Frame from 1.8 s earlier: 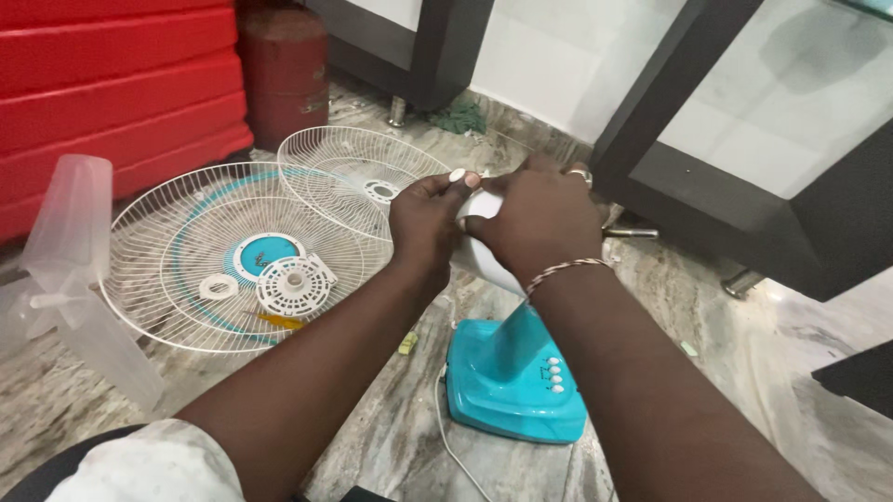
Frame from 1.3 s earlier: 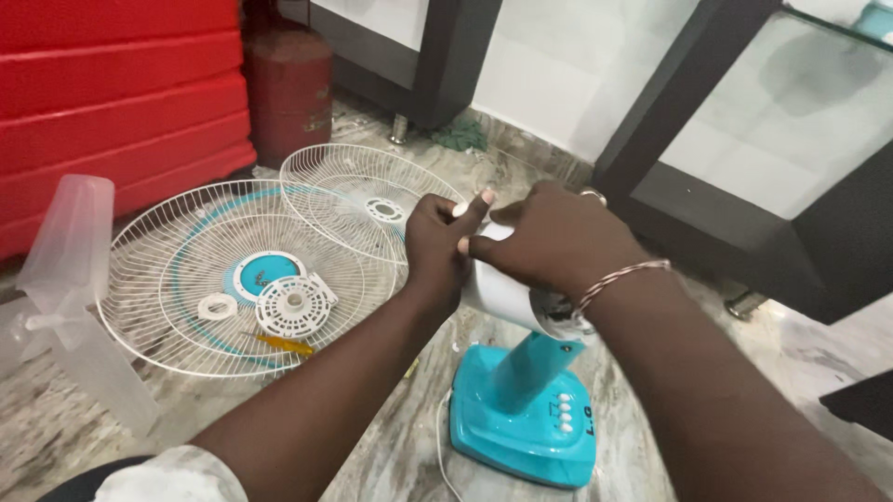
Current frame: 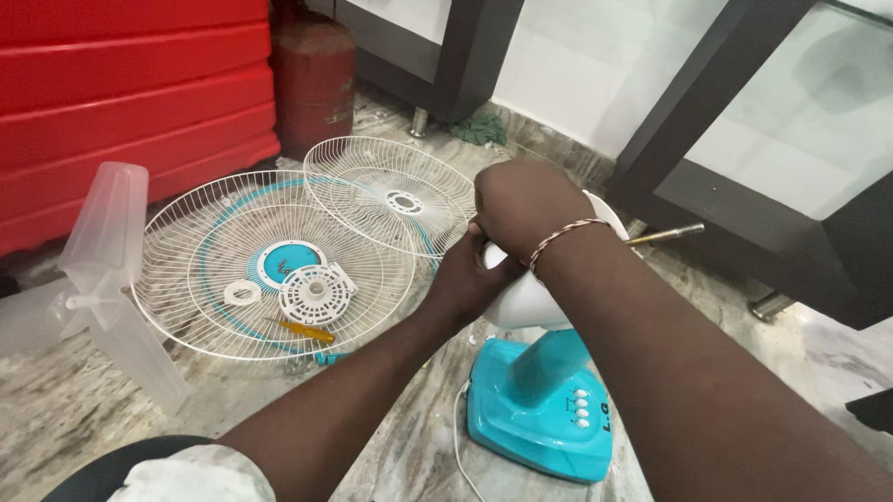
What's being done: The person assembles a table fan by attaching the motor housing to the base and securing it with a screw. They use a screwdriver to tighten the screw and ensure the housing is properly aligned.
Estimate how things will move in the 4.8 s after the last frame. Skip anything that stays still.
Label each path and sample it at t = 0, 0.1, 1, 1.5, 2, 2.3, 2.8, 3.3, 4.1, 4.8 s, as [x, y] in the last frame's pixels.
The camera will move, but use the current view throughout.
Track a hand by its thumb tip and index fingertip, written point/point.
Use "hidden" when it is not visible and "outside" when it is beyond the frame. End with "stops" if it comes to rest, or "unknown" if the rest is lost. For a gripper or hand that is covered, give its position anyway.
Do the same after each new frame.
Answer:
table fan with white motor housing and teal base: [530, 301] [528, 300] [509, 309] [576, 267] [574, 264] [573, 263] [489, 312] [494, 311] [513, 294] [410, 251]
left hand: [530, 260]/[508, 226] [530, 260]/[508, 227] [527, 268]/[510, 236] [509, 276]/[494, 250] [503, 263]/[486, 242] [503, 263]/[491, 245] [506, 268]/[497, 256] [508, 265]/[499, 250] [471, 228]/[481, 231] [376, 172]/[381, 182]
right hand: [487, 222]/[495, 215] [490, 227]/[491, 219] [488, 237]/[484, 225] [479, 257]/[482, 230] [481, 243]/[475, 226] [483, 246]/[475, 232] [484, 249]/[479, 237] [467, 239]/[477, 230] [487, 245]/[521, 237] [377, 186]/[423, 172]

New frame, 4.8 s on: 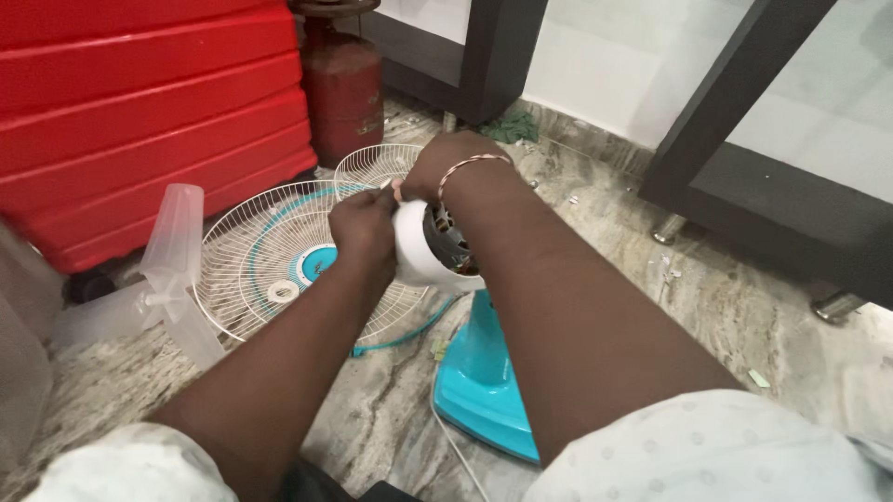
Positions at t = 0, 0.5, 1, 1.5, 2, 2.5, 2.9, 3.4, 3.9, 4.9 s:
table fan with white motor housing and teal base: [430, 254] [394, 250] [384, 245] [409, 243] [402, 252] [405, 251] [396, 255] [400, 258] [400, 261] [390, 279]
left hand: [397, 182]/[403, 191] [353, 173]/[356, 183] [333, 184]/[337, 196] [357, 177]/[357, 192] [357, 194]/[346, 208] [354, 206]/[332, 230] [350, 188]/[363, 208] [337, 205]/[335, 205] [348, 197]/[337, 206] [347, 212]/[335, 211]
right hand: [394, 195]/[439, 180] [348, 207]/[378, 159] [350, 195]/[368, 172] [382, 188]/[394, 173] [383, 195]/[393, 179] [381, 197]/[393, 181] [387, 206]/[393, 189] [379, 202]/[388, 195] [377, 204]/[384, 196] [370, 208]/[375, 204]

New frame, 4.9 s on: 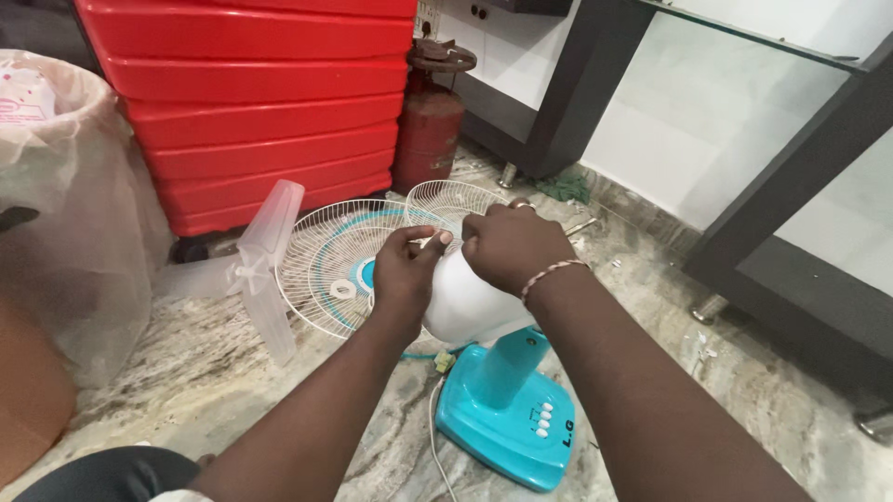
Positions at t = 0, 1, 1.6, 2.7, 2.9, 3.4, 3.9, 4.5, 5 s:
table fan with white motor housing and teal base: [474, 304] [474, 310] [487, 314] [489, 314] [486, 315] [476, 318] stops
left hand: [447, 239]/[435, 236] [450, 231]/[418, 242] [465, 278]/[459, 267] [466, 278]/[462, 266] [462, 276]/[461, 268] [460, 276]/[460, 268] [461, 277]/[462, 264] stops
right hand: [474, 240]/[474, 237] [473, 232]/[468, 239] [466, 242]/[469, 233] [439, 252]/[430, 239] [441, 247]/[457, 239] [430, 252]/[457, 243] [429, 262]/[458, 248] [444, 259]/[445, 242] [458, 252]/[455, 246]

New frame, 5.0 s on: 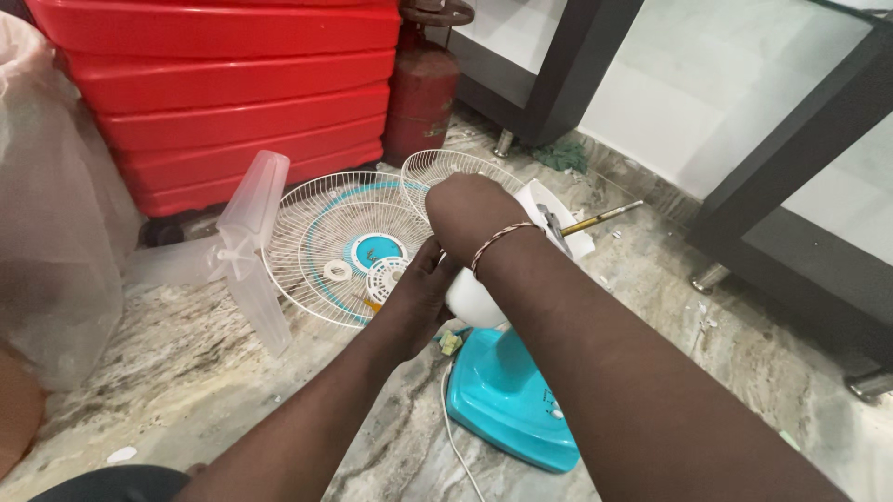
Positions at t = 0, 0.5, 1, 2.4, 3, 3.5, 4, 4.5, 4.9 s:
table fan with white motor housing and teal base: [479, 298] [472, 289] [475, 290] [488, 283] [487, 283] [492, 281] [490, 277] stops
left hand: [461, 248]/[466, 234] [451, 246]/[462, 227] [453, 243]/[465, 229] [455, 242]/[468, 229] [453, 240]/[468, 230] [451, 242]/[462, 230] [458, 225]/[470, 215] stops
right hand: [459, 225]/[456, 219] [454, 226]/[449, 218] [458, 213]/[456, 198] [444, 220]/[458, 198] [447, 221]/[459, 206] [462, 215]/[442, 222] [448, 221]/[444, 209] [456, 208]/[465, 191] [445, 218]/[448, 204]

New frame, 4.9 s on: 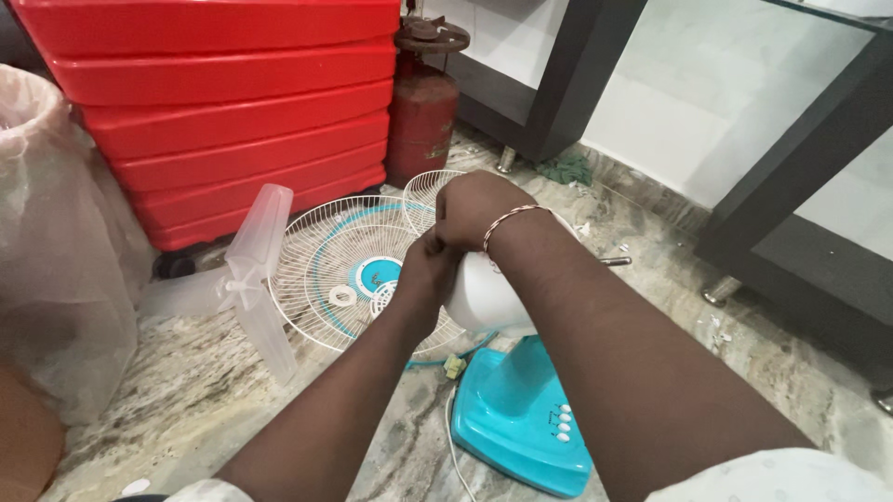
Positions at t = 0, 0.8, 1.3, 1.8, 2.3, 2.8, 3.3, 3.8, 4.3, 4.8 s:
table fan with white motor housing and teal base: [488, 296] [497, 291] [493, 294] [495, 296] [493, 300] [496, 298] [492, 303] [514, 302] [508, 302] [499, 297]
left hand: [464, 241]/[472, 239] [471, 231]/[468, 226] [462, 228]/[479, 217] [463, 232]/[459, 226] [468, 233]/[444, 248] [466, 226]/[468, 225] [468, 218]/[448, 228] [475, 236]/[485, 233] [470, 234]/[449, 236] [465, 237]/[452, 231]
right hand: [447, 239]/[451, 225] [464, 248]/[496, 239] [458, 260]/[492, 244] [459, 263]/[496, 244] [457, 264]/[481, 242] [458, 266]/[500, 241] [456, 272]/[495, 248] [473, 272]/[521, 257] [486, 274]/[507, 257] [475, 268]/[499, 242]

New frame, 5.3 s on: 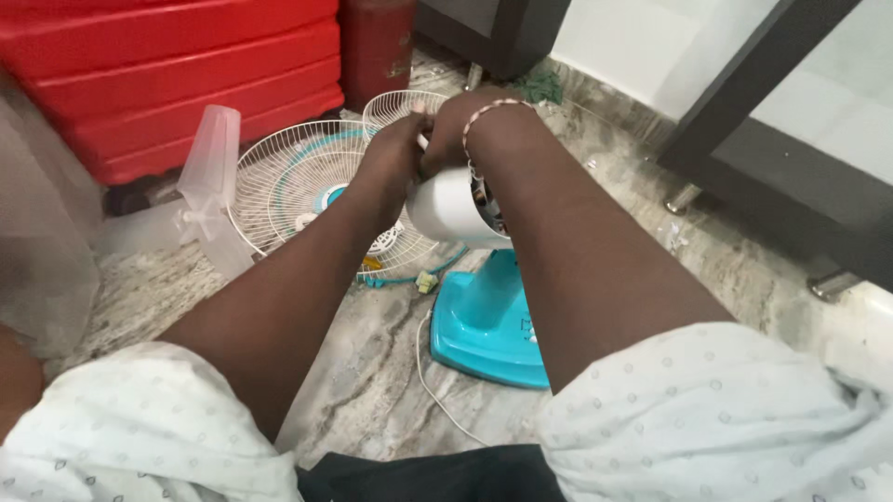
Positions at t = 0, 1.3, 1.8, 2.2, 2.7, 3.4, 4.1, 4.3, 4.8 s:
left hand: [413, 123]/[440, 134] [405, 132]/[422, 125] [414, 126]/[413, 128] [416, 123]/[426, 142] [410, 129]/[438, 121] [431, 131]/[415, 139] [410, 117]/[390, 146] [418, 123]/[394, 138] [409, 131]/[395, 144]
right hand: [428, 175]/[450, 152] [412, 178]/[447, 148] [411, 178]/[446, 153] [410, 175]/[441, 151] [412, 182]/[438, 149] [423, 177]/[457, 153] [417, 194]/[449, 160] [418, 196]/[440, 155] [423, 188]/[451, 142]

